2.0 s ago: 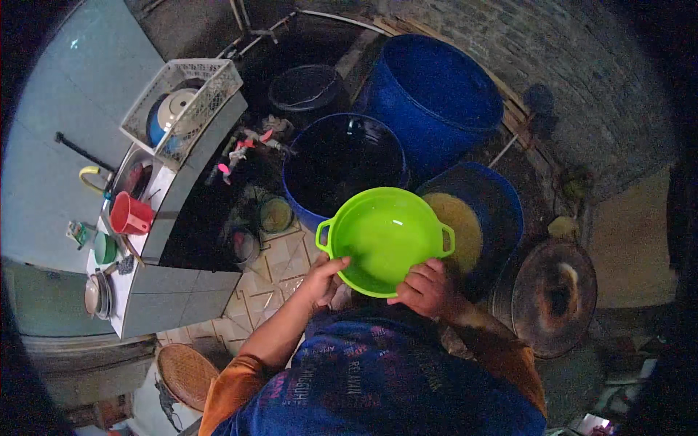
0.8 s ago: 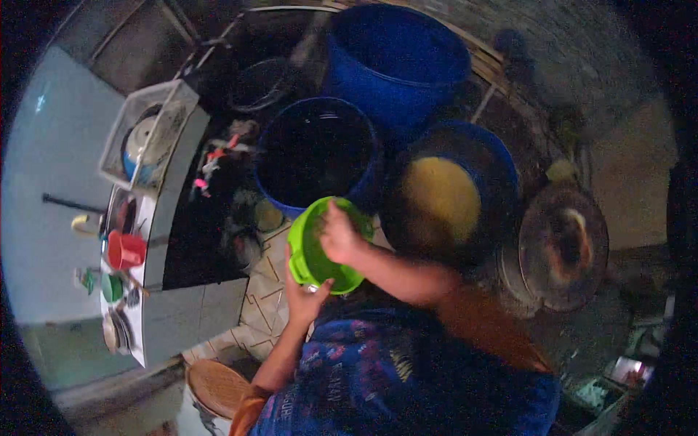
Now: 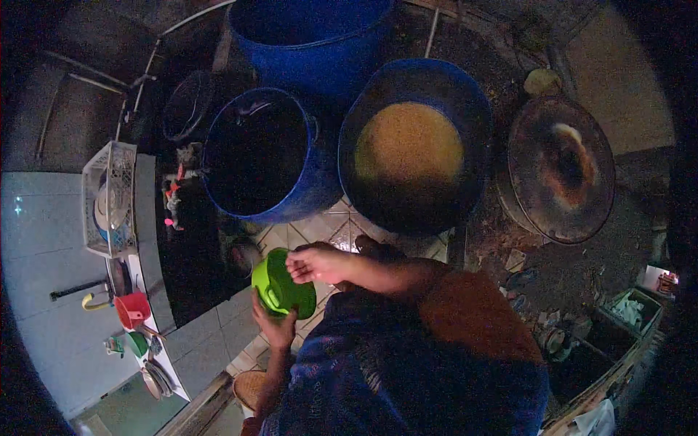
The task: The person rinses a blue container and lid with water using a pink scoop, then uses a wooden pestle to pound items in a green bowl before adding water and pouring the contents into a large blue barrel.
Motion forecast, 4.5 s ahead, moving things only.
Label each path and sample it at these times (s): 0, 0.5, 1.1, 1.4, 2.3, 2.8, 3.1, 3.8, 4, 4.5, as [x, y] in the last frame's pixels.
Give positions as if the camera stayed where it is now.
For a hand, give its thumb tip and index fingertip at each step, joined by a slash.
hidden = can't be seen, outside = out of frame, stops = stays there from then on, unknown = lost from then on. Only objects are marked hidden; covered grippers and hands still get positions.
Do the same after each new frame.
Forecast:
green plastic bowl with handles: [284, 283] [269, 313] [264, 331] [259, 336] [254, 350] [243, 350] [242, 339] [238, 295] [235, 298] [232, 298]
pink-red plastic water scoop: [132, 310] [132, 310] [132, 310] [132, 310] [144, 260] [286, 148] [263, 177] [395, 184] [402, 181] [435, 154]
left hand: [294, 309]/[254, 291] [259, 334]/[242, 327] [259, 352]/[264, 341] [259, 357]/[258, 349] [255, 368]/[255, 363] [241, 370]/[244, 361] [237, 361]/[245, 350] [225, 315]/[235, 305] [223, 318]/[233, 307] [218, 320]/[227, 308]
right hand: [289, 253]/[288, 263] [426, 185]/[428, 184] [436, 161]/[440, 162] [290, 154]/[293, 148] [182, 276]/[182, 273] [298, 179]/[302, 175] [280, 183]/[286, 186] [413, 191]/[416, 189] [411, 171]/[415, 167] [451, 157]/[439, 150]

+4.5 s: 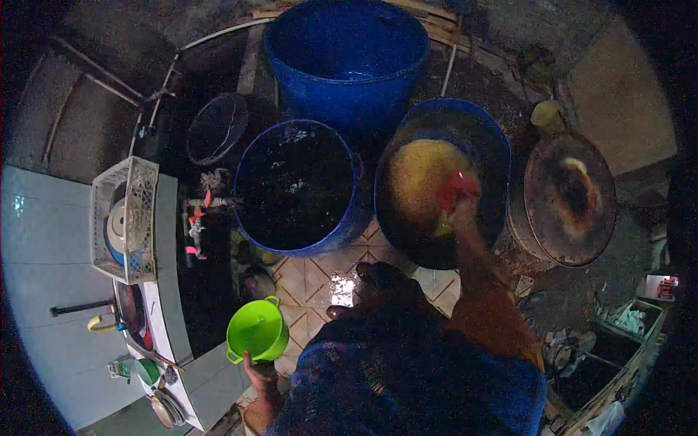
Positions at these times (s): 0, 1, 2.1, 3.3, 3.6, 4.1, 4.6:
green plastic bowl with handles: [257, 331] [268, 339] [277, 389] [245, 385] [241, 387] [240, 371] [244, 389]
pink-red plastic water scoop: [458, 192] [454, 143] [145, 333] stops
gray steel wool scrubber: [170, 375] [170, 375] [170, 375] [228, 386] [247, 387] [234, 386] [257, 399]
left hand: [244, 353]/[252, 341] [264, 360]/[265, 353] [291, 405]/[290, 402] [264, 401]/[257, 406] [256, 402]/[246, 408] [256, 392]/[246, 398] [259, 407]/[250, 412]
right hand: [470, 194]/[459, 188] [459, 195]/[462, 180] [153, 323]/[159, 323] [264, 400]/[260, 401] [258, 379]/[255, 381] [247, 380]/[240, 381] [272, 396]/[266, 397]

